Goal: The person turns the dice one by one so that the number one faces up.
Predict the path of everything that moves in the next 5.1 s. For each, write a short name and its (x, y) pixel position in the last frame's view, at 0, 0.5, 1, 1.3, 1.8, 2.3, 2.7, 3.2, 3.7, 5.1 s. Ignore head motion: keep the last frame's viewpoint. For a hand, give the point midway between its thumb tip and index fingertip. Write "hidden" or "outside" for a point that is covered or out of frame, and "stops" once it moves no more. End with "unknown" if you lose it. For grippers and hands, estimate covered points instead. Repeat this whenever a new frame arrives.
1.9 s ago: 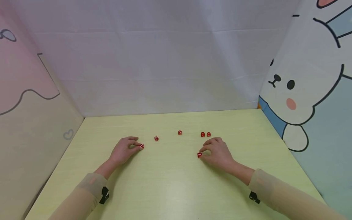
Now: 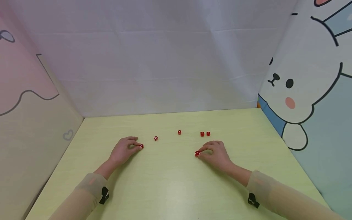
red die: (197, 153) (195, 155) (196, 154) (198, 155) (199, 155) (199, 155) (199, 155) (199, 155) (203, 152) (216, 134)
right hand: (198, 155) (197, 156) (197, 155) (199, 156) (201, 156) (199, 155) (199, 156) (200, 157) (203, 154) (217, 135)

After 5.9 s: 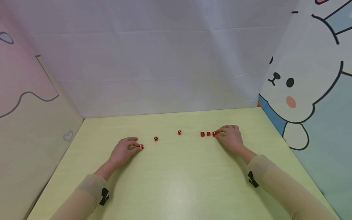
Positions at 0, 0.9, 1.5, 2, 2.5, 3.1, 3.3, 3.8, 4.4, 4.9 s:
right hand: (215, 134) (218, 134) (217, 138) (210, 143) (202, 149) (186, 147) (181, 141) (181, 132) stops

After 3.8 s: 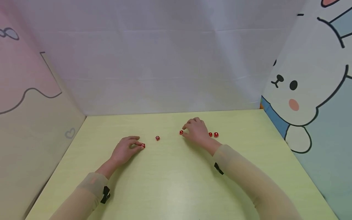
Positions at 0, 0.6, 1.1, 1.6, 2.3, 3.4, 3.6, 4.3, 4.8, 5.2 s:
red die: (181, 133) (181, 133) (181, 133) (181, 135) (189, 144) (197, 159) stops
right hand: (182, 132) (181, 133) (181, 133) (181, 136) (189, 145) (198, 159) stops

